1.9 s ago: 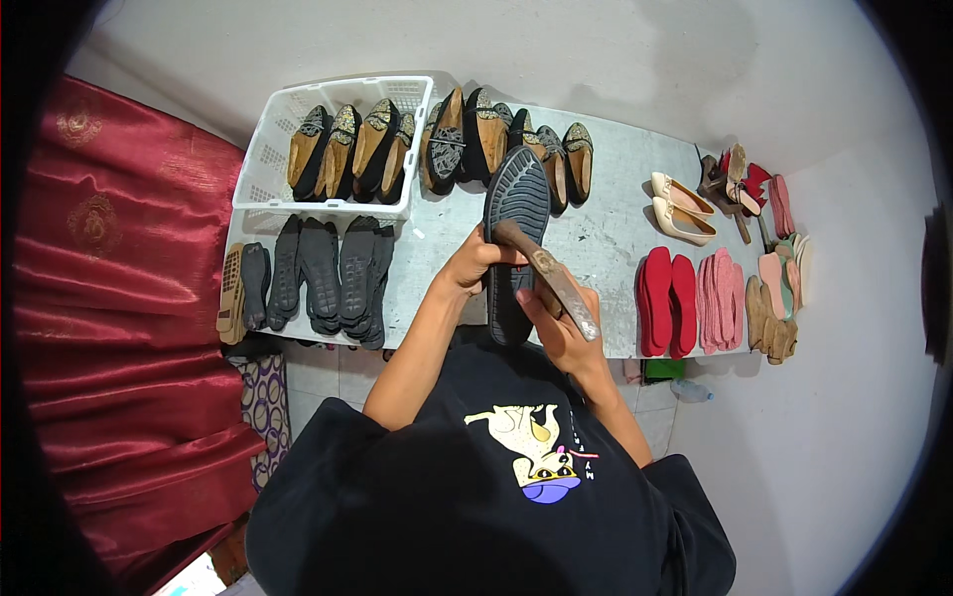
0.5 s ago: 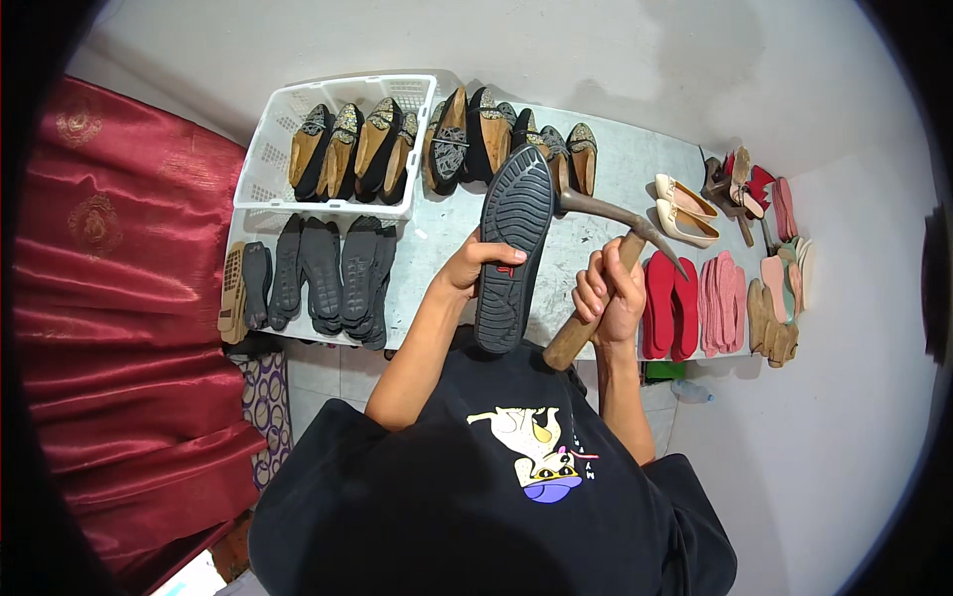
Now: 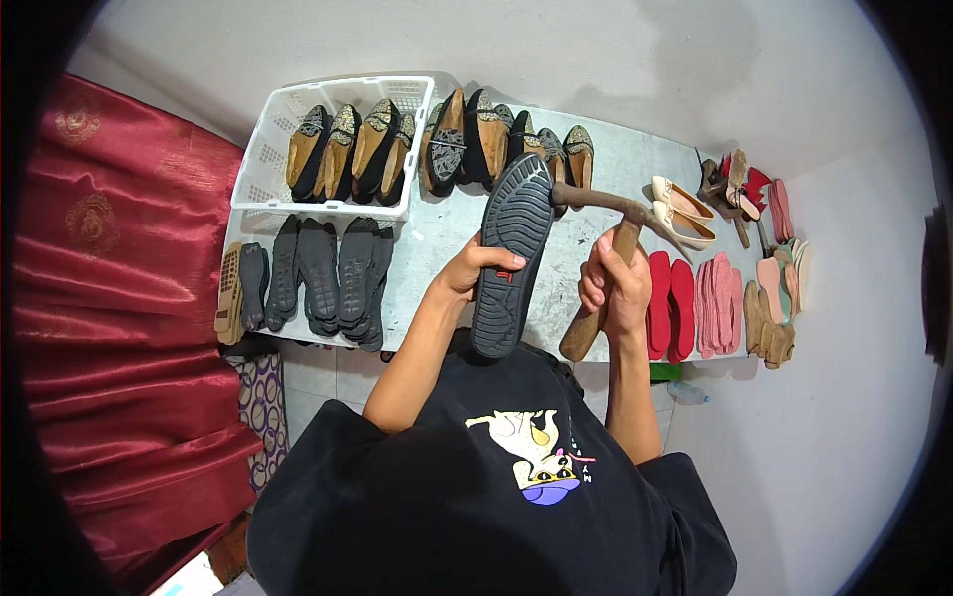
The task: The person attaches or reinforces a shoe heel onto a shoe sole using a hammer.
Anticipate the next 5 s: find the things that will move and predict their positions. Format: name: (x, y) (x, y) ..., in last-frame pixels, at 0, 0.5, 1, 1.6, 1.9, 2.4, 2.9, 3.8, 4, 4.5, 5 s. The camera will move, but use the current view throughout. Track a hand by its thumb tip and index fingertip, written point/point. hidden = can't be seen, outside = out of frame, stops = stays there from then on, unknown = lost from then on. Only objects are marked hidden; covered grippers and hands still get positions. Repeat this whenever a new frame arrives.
cobbler's hammer with wooden handle: (618, 250) (630, 224) (625, 210) (594, 230) (578, 246) (574, 269) (575, 283) (605, 272) (612, 264) (629, 215) (646, 203)
left hand: (518, 263)/(529, 240) (516, 267)/(530, 242) (521, 267)/(537, 245) (533, 269)/(549, 250) (522, 275)/(545, 255) (530, 259)/(545, 245) (525, 268)/(534, 252) (511, 265)/(523, 229) (516, 267)/(528, 229) (524, 275)/(542, 237) (520, 273)/(537, 243)
right hand: (607, 239)/(604, 258) (624, 209)/(621, 225) (601, 207)/(610, 225) (564, 239)/(581, 253) (551, 261)/(564, 273) (544, 287)/(554, 284) (545, 297)/(561, 312) (572, 288)/(583, 300) (576, 278)/(587, 293) (603, 223)/(616, 231) (622, 202)/(635, 218)

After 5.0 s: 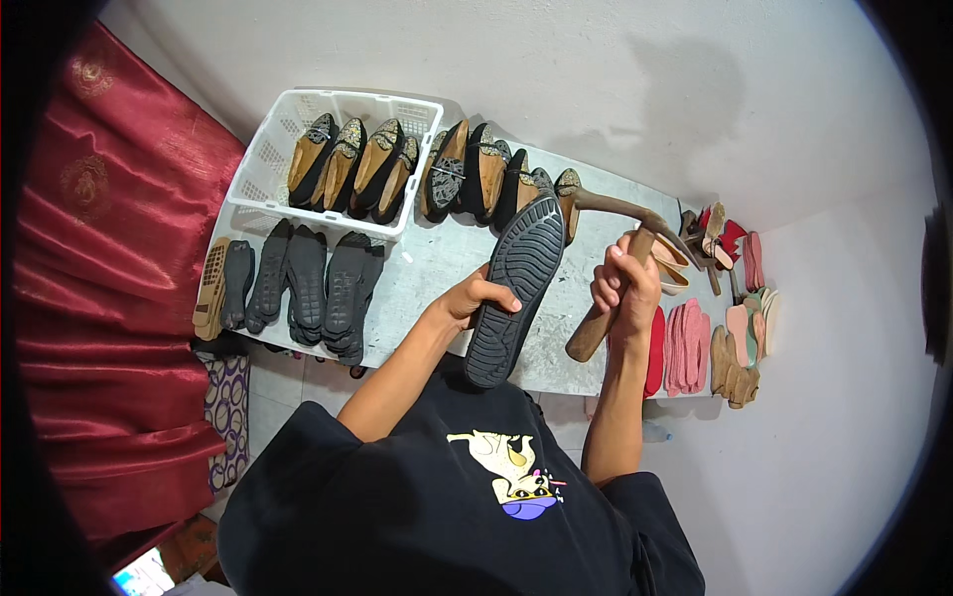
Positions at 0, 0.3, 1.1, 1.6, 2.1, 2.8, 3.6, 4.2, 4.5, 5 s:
black shoe with ribbed rubber sole: (514, 288) (509, 296) (531, 295) (543, 302) (534, 302) (510, 295) (496, 282) (499, 284) stops
cobbler's hammer with wooden handle: (634, 250) (623, 258) (623, 282) (613, 281) (597, 292) (566, 311) (551, 314) (551, 306) (559, 294) (581, 272)
left hand: (511, 304)/(529, 277) (506, 309)/(521, 288) (533, 301)/(546, 287) (545, 307)/(554, 290) (536, 312)/(548, 295) (511, 299)/(522, 282) (499, 288)/(507, 273) (500, 287)/(512, 275) (502, 292)/(519, 277) (502, 294)/(516, 282)
right hand: (614, 248)/(623, 263) (612, 256)/(615, 270) (594, 294)/(608, 305) (590, 299)/(602, 307) (576, 313)/(585, 315) (539, 329)/(545, 310) (526, 331)/(535, 321) (531, 321)/(537, 310) (531, 309)/(539, 300) (555, 279)/(563, 290)

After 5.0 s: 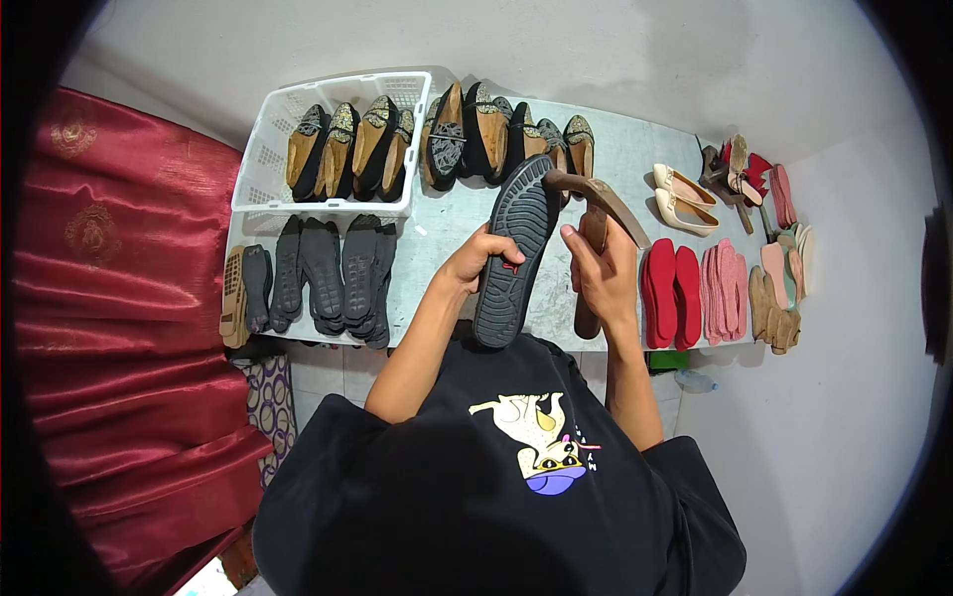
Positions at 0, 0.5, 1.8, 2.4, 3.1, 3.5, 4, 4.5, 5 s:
black shoe with ribbed rubber sole: (515, 249) (517, 247) (520, 252) (515, 247) (512, 239) (493, 215) (504, 215) (496, 216) (505, 206)
cobbler's hammer with wooden handle: (594, 221) (564, 259) (559, 230) (584, 234) (584, 233) (595, 268) (535, 283) (547, 278) (548, 263)
left hand: (516, 255)/(530, 240) (514, 251)/(529, 235) (517, 256)/(535, 241) (516, 251)/(535, 235) (516, 240)/(523, 228) (493, 216)/(498, 215) (514, 215)/(511, 193) (508, 215)/(504, 190) (519, 205)/(517, 186)
right hand: (567, 231)/(578, 243) (541, 278)/(547, 265) (533, 257)/(534, 232) (551, 256)/(558, 255) (559, 243)/(571, 243) (565, 287)/(578, 288) (520, 311)/(535, 301) (529, 303)/(542, 292) (498, 295)/(553, 264)

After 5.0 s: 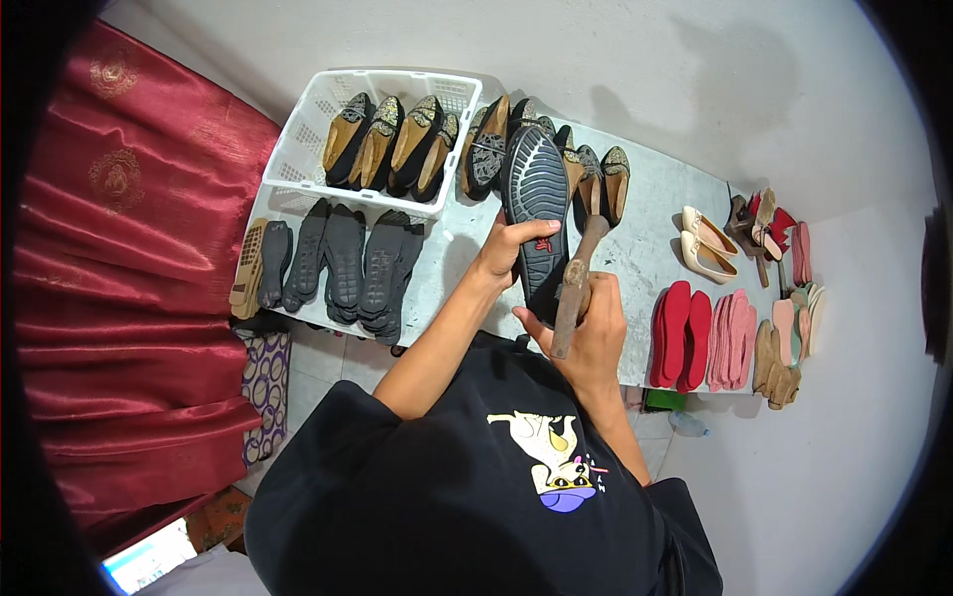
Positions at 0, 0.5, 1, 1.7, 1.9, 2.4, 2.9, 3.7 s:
cobbler's hammer with wooden handle: (575, 288) (567, 280) (573, 283) (600, 293) (586, 303) (579, 304) (588, 301) (590, 302)
right hand: (522, 312)/(580, 290) (529, 313)/(576, 279) (526, 317)/(575, 279) (562, 307)/(585, 303) (563, 317)/(574, 312) (556, 314)/(567, 320) (567, 309)/(575, 316) (565, 311)/(574, 314)

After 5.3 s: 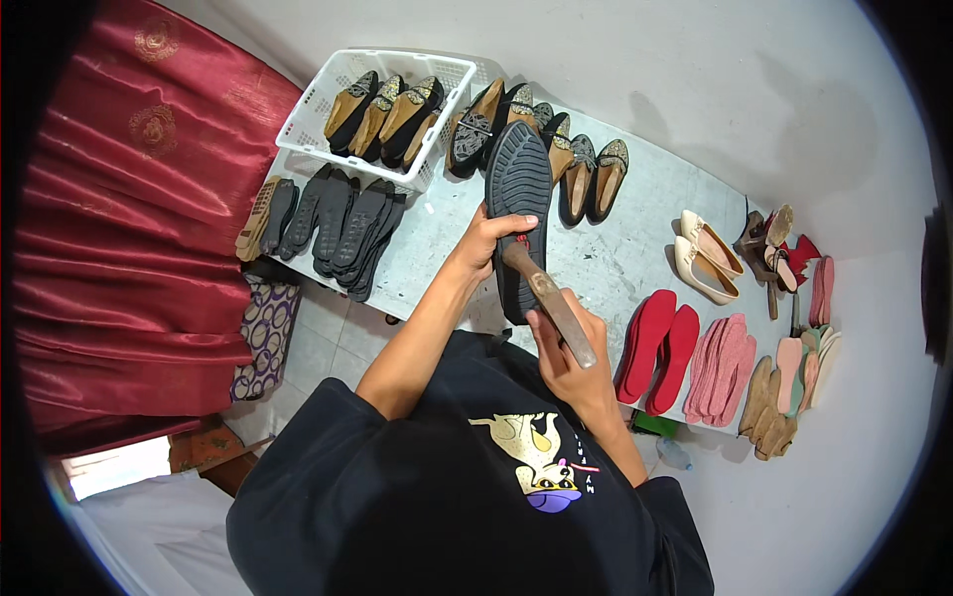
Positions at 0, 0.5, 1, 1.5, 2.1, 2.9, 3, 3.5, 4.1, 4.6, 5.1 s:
black shoe with ribbed rubber sole: (518, 221) (517, 217) (515, 219) (513, 221) (508, 217) (506, 215) (505, 214) (485, 210) (470, 197) (471, 179) (465, 171)
cobbler's hammer with wooden handle: (549, 301) (550, 301) (556, 292) (544, 301) (541, 304) (537, 307) (532, 311) (524, 298) (466, 295) (462, 277) (478, 267)
left hand: (530, 222)/(529, 198) (528, 220)/(530, 194) (524, 219)/(527, 198) (524, 221)/(524, 199) (516, 217)/(519, 194) (516, 216)/(518, 194) (515, 215)/(517, 192) (493, 209)/(499, 189) (477, 195)/(488, 170) (476, 177)/(489, 157) (472, 168)/(487, 157)
right hand: (526, 317)/(542, 314) (527, 318)/(544, 313) (531, 306)/(548, 303) (521, 317)/(540, 314) (522, 315)/(531, 312) (516, 320)/(532, 320) (508, 326)/(525, 326) (497, 308)/(510, 315) (438, 297)/(451, 306) (432, 280)/(449, 287) (447, 273)/(465, 284)

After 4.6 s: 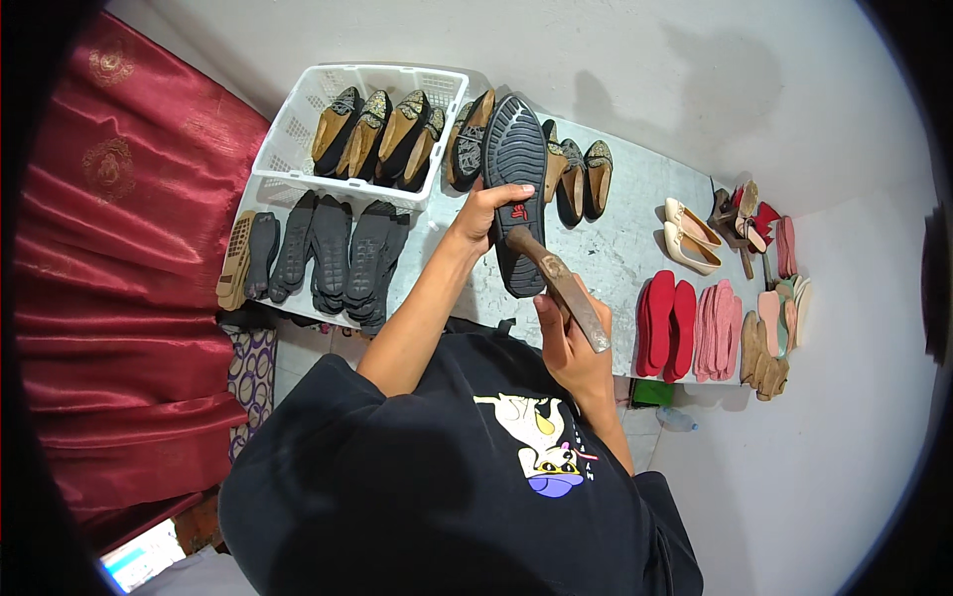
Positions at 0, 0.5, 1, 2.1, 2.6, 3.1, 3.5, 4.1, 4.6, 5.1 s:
black shoe with ribbed rubber sole: (517, 194) (511, 187) (509, 185) (508, 177) stops
cobbler's hammer with wooden handle: (561, 288) (568, 277) (546, 281) (562, 270) (566, 271) (574, 276) (576, 276) (576, 285) stops
left hand: (526, 191)/(530, 172) (522, 183)/(529, 171) (520, 182)/(526, 171) (520, 176)/(524, 161) (524, 178)/(528, 164) (526, 176)/(529, 159) (521, 174)/(526, 161) (524, 175)/(528, 162) (529, 169)/(532, 156) (524, 166)/(529, 153)
right hand: (534, 296)/(546, 300) (543, 286)/(553, 294) (529, 291)/(539, 296) (543, 282)/(553, 293) (543, 285)/(555, 291) (551, 286)/(561, 295) (555, 282)/(561, 294) (552, 293)/(557, 297) stops

